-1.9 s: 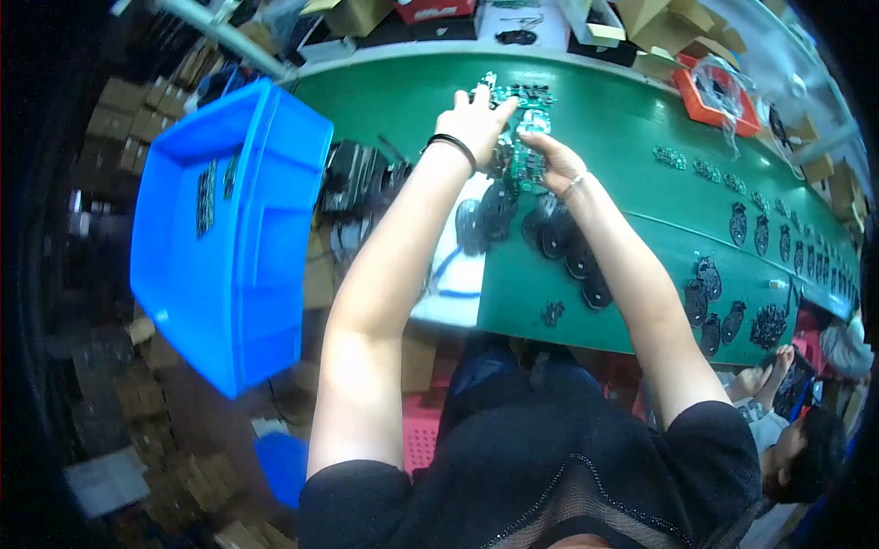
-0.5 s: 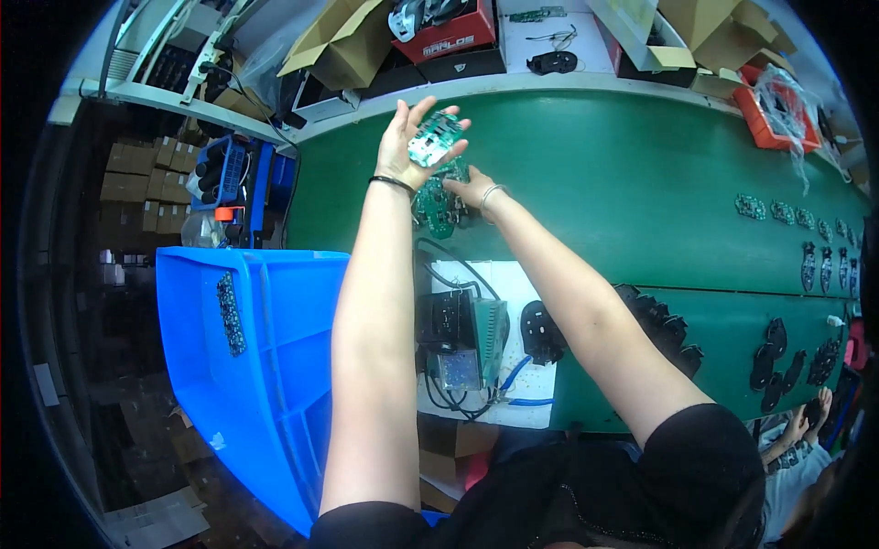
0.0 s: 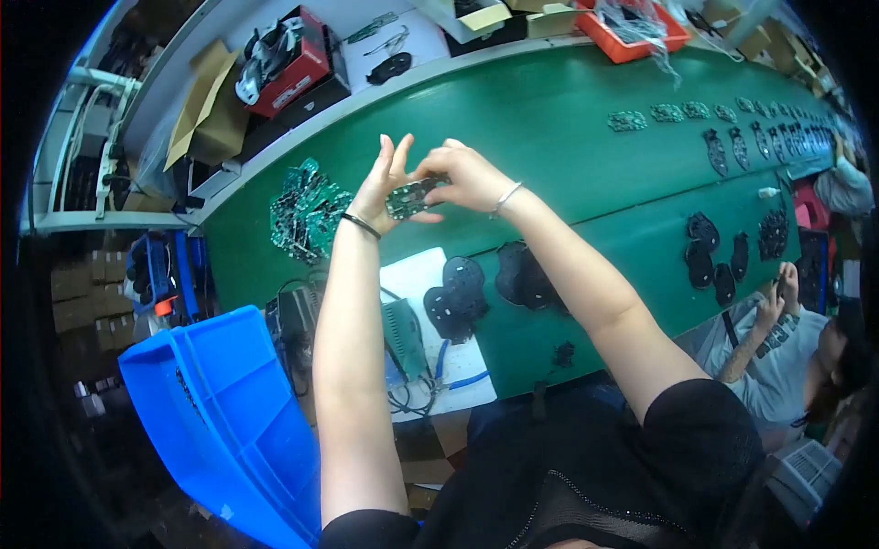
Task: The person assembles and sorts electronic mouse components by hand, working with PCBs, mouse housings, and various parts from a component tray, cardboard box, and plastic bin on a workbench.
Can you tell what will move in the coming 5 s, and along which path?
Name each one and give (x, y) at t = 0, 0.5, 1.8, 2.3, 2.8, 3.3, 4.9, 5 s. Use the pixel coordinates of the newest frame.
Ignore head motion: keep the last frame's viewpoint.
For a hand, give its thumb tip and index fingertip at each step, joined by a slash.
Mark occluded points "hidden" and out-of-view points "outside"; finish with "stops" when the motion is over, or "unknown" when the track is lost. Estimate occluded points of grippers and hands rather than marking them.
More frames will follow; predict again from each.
green circuit board: (415, 198) (574, 129) (591, 122) stops
green circuit board: hidden (357, 196) (521, 130) stops
green circuit board: hidden hidden hidden (432, 169) (457, 163) (463, 150) (458, 133) (458, 133)
green circuit board: hidden hidden hidden (377, 193) (378, 151) (402, 177) (399, 165) (399, 165)
left hand: (383, 134)/(415, 140) (363, 200)/(339, 192) (379, 164)/(371, 167) (372, 199)/(367, 175) (379, 149)/(378, 155) (401, 176)/(397, 184) (638, 252)/(607, 234) (646, 250)/(615, 232)
right hand: (438, 197)/(423, 174) (570, 121)/(575, 134) (464, 202)/(459, 199) (427, 180)/(431, 185) (457, 185)/(458, 186) (472, 158)/(464, 136) (681, 275)/(699, 229) (686, 270)/(705, 224)

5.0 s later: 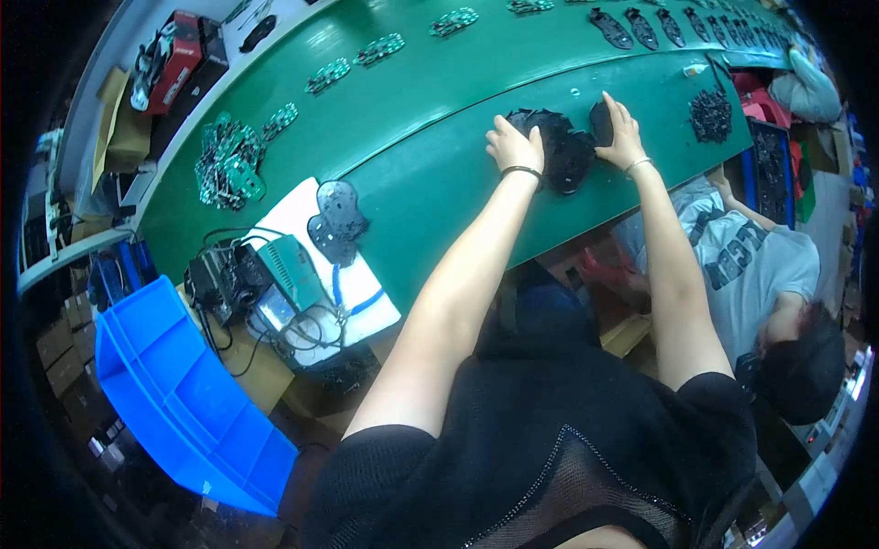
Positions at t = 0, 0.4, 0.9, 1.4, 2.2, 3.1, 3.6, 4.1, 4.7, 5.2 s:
black mouse base: hidden hidden hidden hidden hidden (492, 118) (497, 113) (485, 124) (480, 135) (480, 135)
black mouse base: hidden hidden hidden (515, 130) (515, 130) (515, 130) (515, 130) (515, 130) (524, 117) (528, 117)
black mouse base: hidden (571, 143) (571, 143) (571, 143) (547, 138) (565, 138) (560, 137) (564, 125) (570, 106) (570, 106)
black mouse base: (602, 124) (660, 139) (639, 104) stops
black mouse base: (570, 162) (570, 162) (587, 159) (604, 178) (578, 172) (629, 109) (671, 103) (663, 101) stops
black mouse base: (521, 130) (532, 129) (526, 129) (511, 210) (513, 214) (513, 214) (513, 214) (513, 214) (513, 214) (513, 204)
left hand: (533, 132)/(493, 122) (546, 139)/(520, 133) (545, 158)/(531, 156) (504, 229)/(497, 234) (536, 172)/(550, 143) (594, 121)/(595, 97) (520, 136)/(491, 118) (475, 133)/(458, 132) (454, 147)/(438, 152) (384, 263)/(386, 263)
right hand: (596, 150)/(603, 96) (641, 156)/(667, 109) (570, 173)/(621, 144) (618, 187)/(622, 154) (587, 181)/(590, 148) (637, 121)/(636, 90) (678, 107)/(675, 83) (566, 143)/(563, 100) (528, 152)/(525, 129) (515, 178)/(515, 170)

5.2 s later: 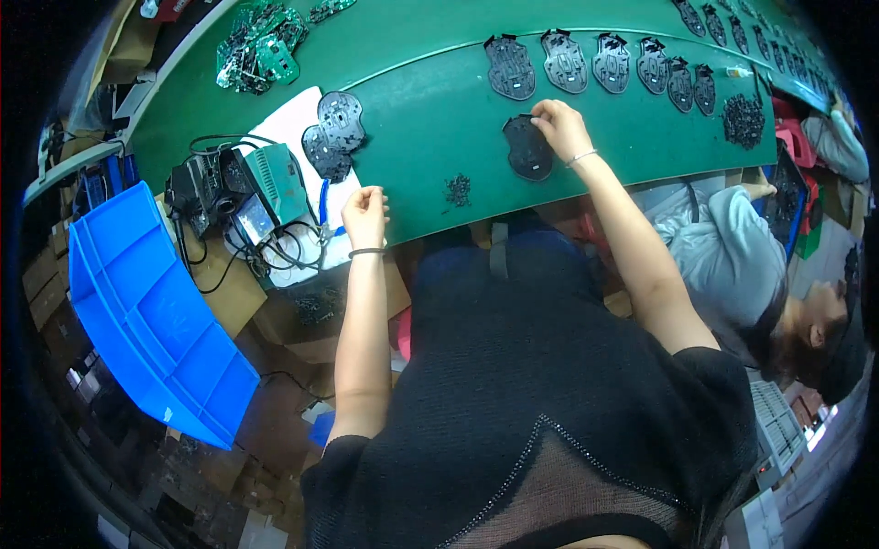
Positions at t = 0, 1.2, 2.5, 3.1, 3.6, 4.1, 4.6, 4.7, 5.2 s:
black mouse base: (529, 147) (552, 147) stops
black mouse base: (325, 154) (329, 145) (372, 176) (370, 180) (374, 177) (381, 173) (616, 144) (613, 142) (602, 141)
black mouse base: (342, 121) (342, 121) (342, 121) (342, 121) (342, 121) (342, 121) (338, 145) (335, 143) (346, 139)
left hand: (378, 187)/(381, 188) (336, 149)/(329, 134) (394, 209)/(385, 174) (397, 210)/(385, 178) (396, 214)/(383, 175) (404, 204)/(390, 165) (344, 161)/(315, 161) (344, 153)/(310, 153) (344, 128)/(323, 116)
right hand: (535, 123)/(537, 114) (461, 185)/(462, 176) (412, 191)/(413, 187) (405, 199)/(406, 192) (402, 192)/(407, 136) (404, 184)/(414, 133) (623, 132)/(627, 114) (624, 132)/(627, 112) (480, 181)/(477, 174)

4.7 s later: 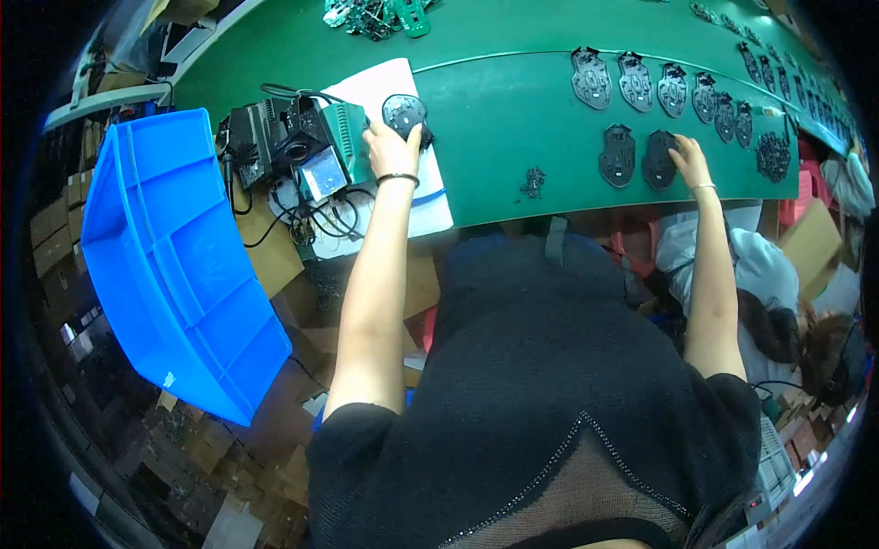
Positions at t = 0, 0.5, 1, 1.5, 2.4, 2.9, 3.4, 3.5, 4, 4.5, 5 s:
pile of green circuit boards: (378, 16) (378, 16) (378, 16) (378, 16) (378, 16) (378, 16) (378, 16) (378, 16) outside outside outside
black mouse base: (405, 119) (415, 118) (442, 121) (471, 136) (475, 137) (502, 132) (681, 156) stops
left hand: (416, 129)/(380, 124) (417, 106)/(395, 92) (430, 128)/(431, 114) (479, 162)/(472, 129) (489, 175)/(472, 133) (511, 170)/(496, 130) (502, 138)/(499, 133) (488, 126)/(486, 121) (426, 7)/outside outside outside
right hand: (669, 151)/(674, 134) (545, 177)/(543, 170) (520, 185)/(521, 181) (505, 161)/(506, 158) (492, 159)/(509, 108) (521, 141)/(534, 110) (690, 150)/(694, 134) (685, 151)/(688, 132) (562, 65)/(558, 55) (441, 13)/outside (418, 12)/outside

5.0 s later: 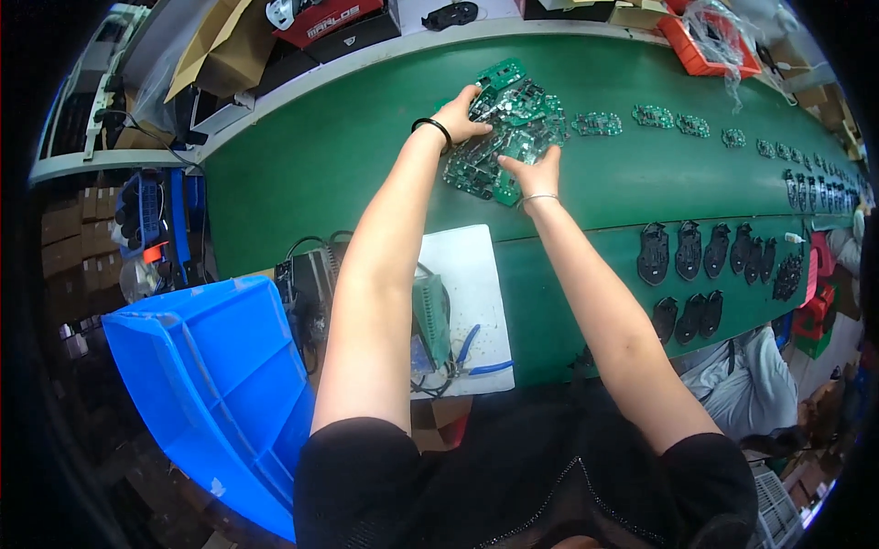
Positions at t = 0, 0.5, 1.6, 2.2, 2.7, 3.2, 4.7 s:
pile of green circuit boards: (504, 135) (481, 165) (497, 298) (489, 288) stops
green circuit board: hidden (559, 116) (559, 116) (546, 111) (563, 152) (555, 131) (590, 126)
green circuit board: hidden hidden (509, 229) (425, 138) (448, 133) (440, 131) (440, 131)
green circuit board: hidden hidden (521, 137) (521, 137) (521, 137) (512, 126) (516, 114)
green circuit board: (501, 75) (499, 78) (517, 74) (517, 74) (517, 74) (517, 74) (543, 73)
left hand: (489, 132)/(476, 92) (471, 140)/(463, 103) (500, 233)/(484, 203) (404, 131)/(410, 131) (454, 150)/(437, 120) (515, 126)/(510, 124) (392, 137)/(382, 118)
right hand: (497, 158)/(537, 140) (488, 177)/(508, 152) (518, 311)/(545, 260) (549, 126)/(561, 103) (577, 157)/(557, 133) (568, 146)/(553, 117) (568, 97)/(556, 85)

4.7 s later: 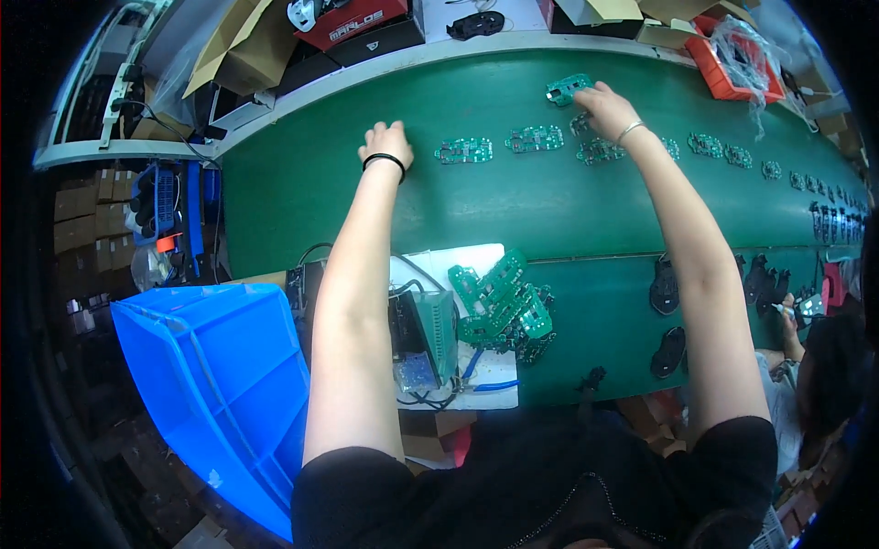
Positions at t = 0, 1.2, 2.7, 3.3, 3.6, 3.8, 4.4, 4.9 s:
green circuit board: (520, 146) (520, 146) (411, 157) (427, 183) (427, 183) (427, 183) hidden hidden
green circuit board: (569, 91) (514, 130) (302, 192) (302, 192) (302, 192) (302, 192) hidden hidden
left hand: (411, 147)/(401, 126) (403, 128)/(399, 120) (416, 170)/(411, 141) (587, 194)/(579, 152) (572, 397)/(573, 375) (563, 423)/(563, 410) (564, 432)/(570, 421) (626, 495)/(629, 488)
right hand: (593, 116)/(581, 103) (554, 116)/(526, 99) (543, 245)/(533, 234) (550, 382)/(546, 381) (564, 460)/(558, 453) (601, 446)/(593, 437) (550, 446)/(546, 443) (557, 491)/(557, 488)

